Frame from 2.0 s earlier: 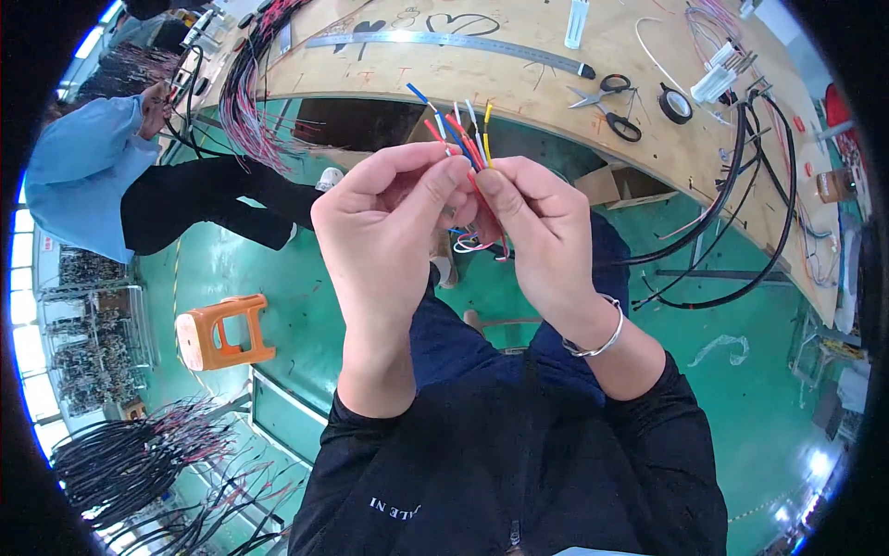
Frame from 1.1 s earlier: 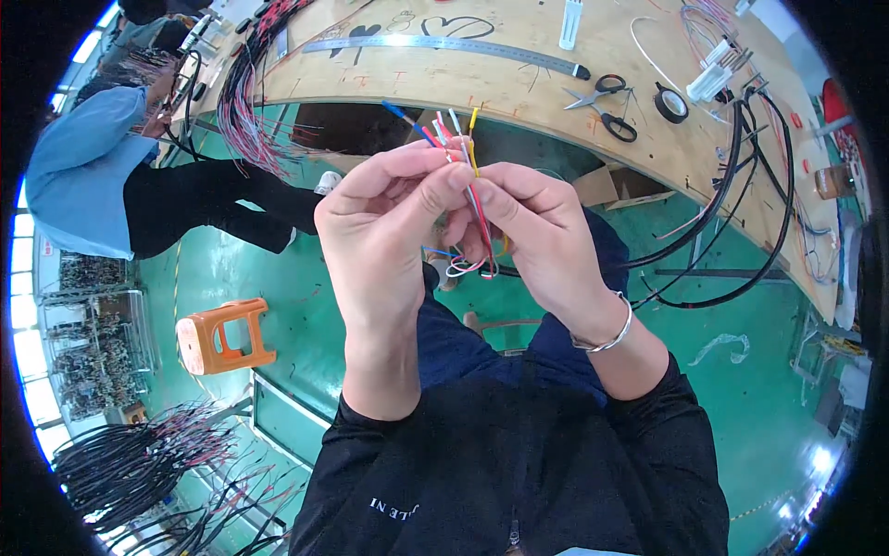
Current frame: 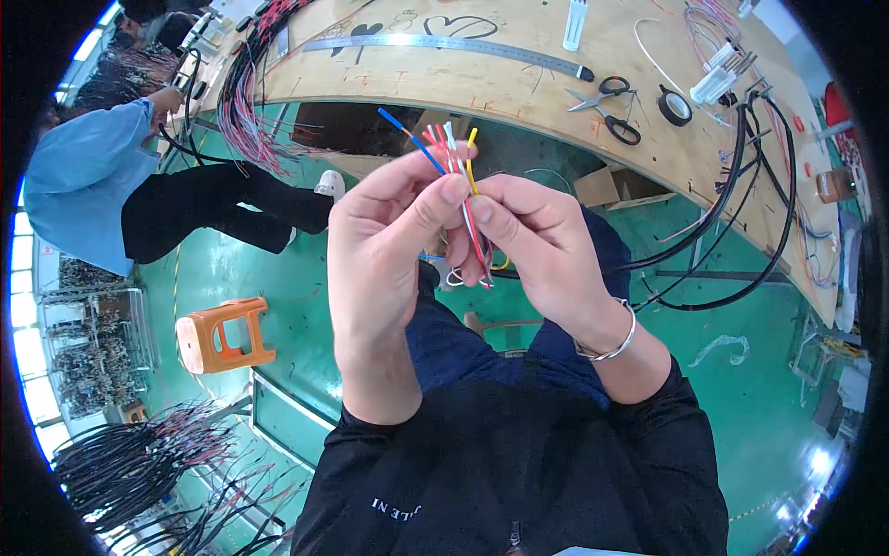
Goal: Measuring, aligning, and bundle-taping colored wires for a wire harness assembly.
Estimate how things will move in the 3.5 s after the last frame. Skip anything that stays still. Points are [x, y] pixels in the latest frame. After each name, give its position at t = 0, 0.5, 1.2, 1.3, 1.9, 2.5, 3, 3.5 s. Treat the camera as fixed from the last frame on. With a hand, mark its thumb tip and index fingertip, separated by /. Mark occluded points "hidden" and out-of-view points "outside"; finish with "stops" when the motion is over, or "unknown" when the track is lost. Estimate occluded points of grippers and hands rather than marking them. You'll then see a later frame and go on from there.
multicolored wire bundle with black sheath: [469, 222] [471, 215] [451, 188] [454, 182] [490, 142] [528, 122] [571, 137] [583, 170]
long steel ruler: [450, 43] [450, 43] [450, 43] [450, 43] [450, 43] [413, 80] [395, 89] [179, 266]
left hand: [457, 182]/[465, 159] [441, 165]/[467, 169] [426, 162]/[446, 158] [429, 160]/[447, 155] [382, 107]/[392, 83] [361, 62]/[337, 70] [297, 113]/[296, 116] [129, 237]/[131, 211]
right hand: [481, 201]/[453, 219] [477, 198]/[444, 218] [453, 190]/[441, 197] [453, 187]/[442, 191] [477, 124]/[467, 142] [523, 101]/[507, 116] [570, 109]/[552, 116] [596, 138]/[575, 139]

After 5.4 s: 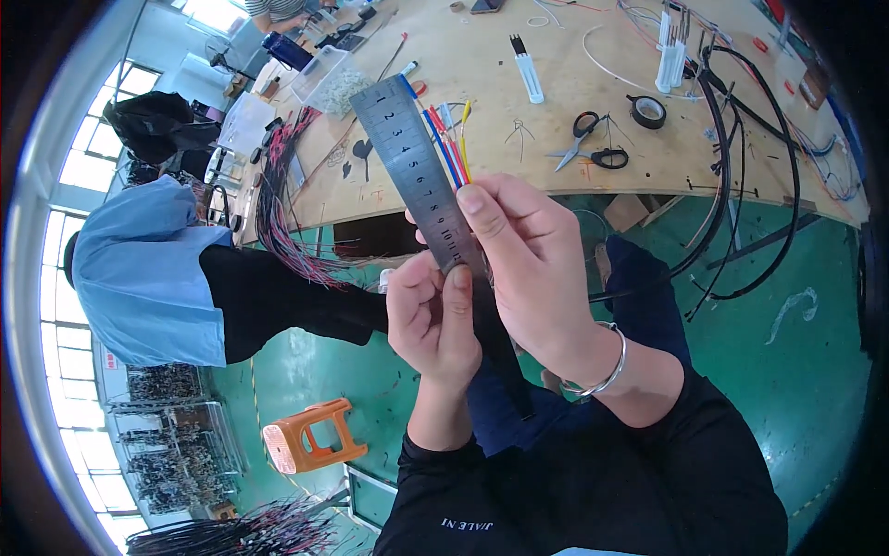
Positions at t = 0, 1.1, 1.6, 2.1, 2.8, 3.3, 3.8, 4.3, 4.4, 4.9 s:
multicolored wire bundle with black sheath: [469, 195] [467, 202] [465, 202] [464, 205] [500, 227] [666, 222] [622, 236] [559, 273] [555, 275] [538, 276]
long steel ruler: [465, 271] [465, 281] [466, 283] [466, 283] [428, 281] [415, 158] [440, 125] stops
left hand: [457, 272]/[437, 255] [460, 279]/[437, 267] [462, 281]/[441, 263] [459, 281]/[438, 267] [409, 278]/[386, 272] [299, 184]/[298, 185] [459, 181]/[467, 174] [517, 258]/[532, 235] [514, 260]/[526, 240] [499, 256]/[504, 247]
right hand: [470, 194]/[448, 205] [469, 204]/[445, 212] [469, 202]/[446, 215] [467, 205]/[449, 220] [498, 180]/[464, 201] [665, 188]/[651, 205] [618, 213]/[608, 239] [550, 258]/[546, 285] [546, 261]/[543, 288] [522, 261]/[520, 288]

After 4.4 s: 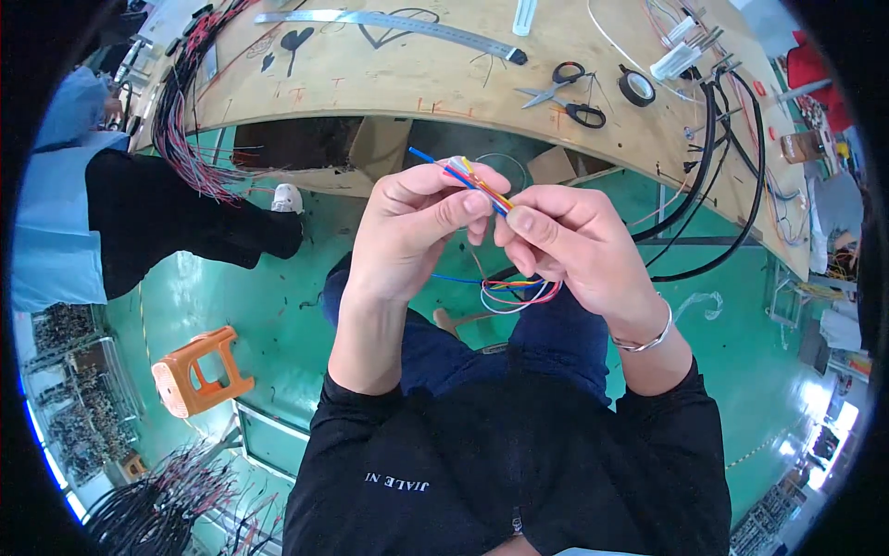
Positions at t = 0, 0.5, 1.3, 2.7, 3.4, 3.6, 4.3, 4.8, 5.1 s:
multicolored wire bundle with black sheath: [525, 229] [500, 225] [466, 207] [443, 195] [433, 239] [432, 233] [418, 259] [427, 273] [424, 275]
left hand: [478, 199]/[496, 177] [454, 189]/[461, 180] [357, 157]/[367, 142] [329, 172]/[339, 159] [301, 190]/[310, 178] [296, 189]/[309, 182] [280, 221]/[295, 213] [280, 234]/[295, 226] [285, 237]/[297, 228]
right hand: [519, 209]/[503, 241] [485, 203]/[471, 234] [475, 182]/[448, 192] [467, 181]/[459, 222] [469, 230]/[460, 256] [471, 239]/[455, 258] [463, 276]/[435, 257] [470, 298]/[444, 266] [462, 298]/[445, 268]

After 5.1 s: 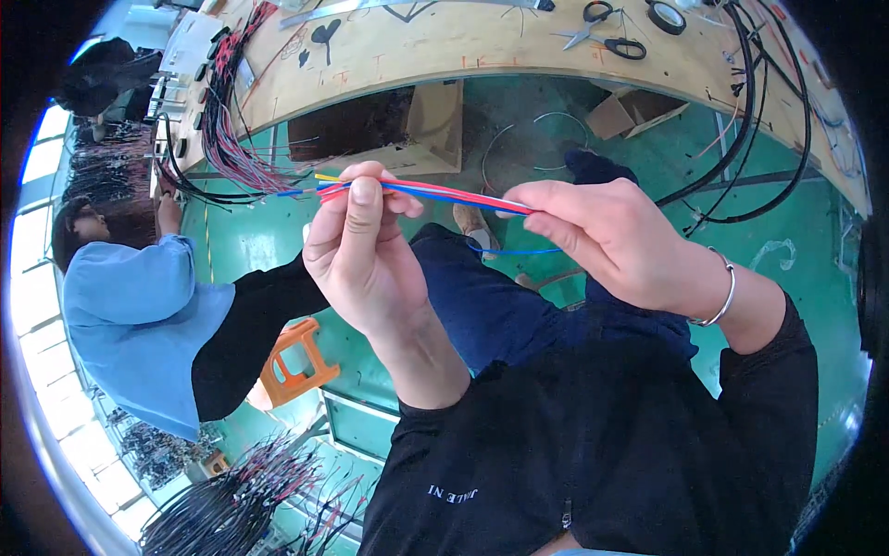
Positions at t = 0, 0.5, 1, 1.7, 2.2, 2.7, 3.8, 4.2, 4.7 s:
multicolored wire bundle with black sheath: [497, 204] [493, 176] [441, 104] [423, 91] [404, 82] [398, 84] [400, 125] [406, 113] [409, 109]
left hand: [352, 186]/[363, 175] [347, 167]/[352, 157] [327, 114]/[334, 105] [336, 102]/[342, 95] [330, 99]/[342, 96] [321, 100]/[337, 92] [359, 120]/[372, 117] [364, 117]/[378, 107] [346, 129]/[341, 102]
right hand: [539, 226]/[518, 199] [544, 184]/[558, 223] [488, 102]/[507, 128] [452, 86]/[474, 109] [429, 73]/[451, 91] [429, 73]/[451, 93] [403, 127]/[406, 141] [408, 111]/[418, 133] [409, 103]/[421, 130]

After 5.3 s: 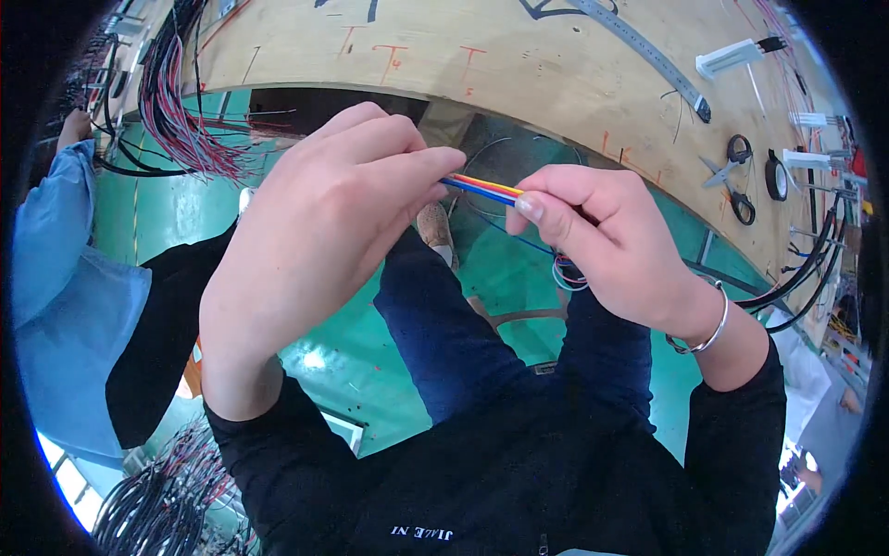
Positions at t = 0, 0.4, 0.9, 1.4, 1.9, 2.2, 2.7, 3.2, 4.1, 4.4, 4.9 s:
multicolored wire bundle with black sheath: [514, 197] [499, 181] [468, 111] [455, 84] stops
left hand: [424, 201]/[458, 156] [395, 184]/[409, 154] [365, 111]/[382, 89] [348, 82]/[359, 68] [353, 95]/[379, 62] [352, 99]/[380, 60] [357, 92]/[379, 47] [359, 89]/[373, 62] [381, 91]/[392, 60] [367, 110]/[389, 69] [389, 120]/[393, 67]
right hand: [525, 201]/[522, 230] [512, 181]/[510, 215] [495, 118]/[466, 101] [494, 97]/[461, 68] [499, 109]/[472, 84] [498, 112]/[471, 86] [504, 114]/[472, 78] [503, 113]/[469, 76] [500, 109]/[470, 77] stops

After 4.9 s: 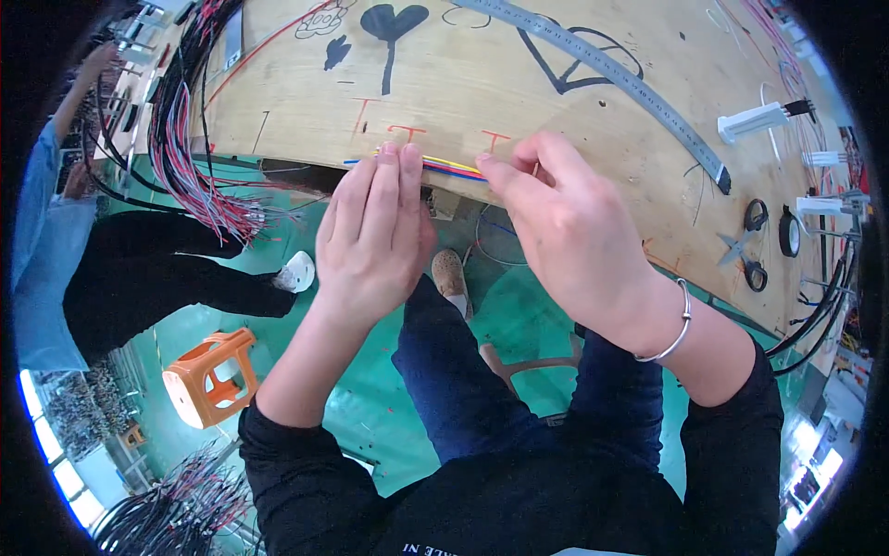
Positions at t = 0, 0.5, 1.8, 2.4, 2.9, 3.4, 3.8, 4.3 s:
multicolored wire bundle with black sheath: [478, 174] [492, 175] [537, 194] [550, 211] [557, 208] [563, 214] stops
left hand: [407, 202]/[411, 148] [410, 187]/[404, 143] [410, 181]/[404, 138] [395, 183]/[400, 137] [401, 180]/[404, 136] [405, 179]/[402, 136] [401, 178]/[401, 134] [396, 183]/[401, 134]
right hand: [516, 195]/[492, 165] [538, 200]/[518, 168] [582, 214]/[570, 250] [619, 258]/[602, 282] [647, 271]/[629, 242] [652, 272]/[634, 255] [654, 270]/[634, 246] [628, 275]/[630, 232]

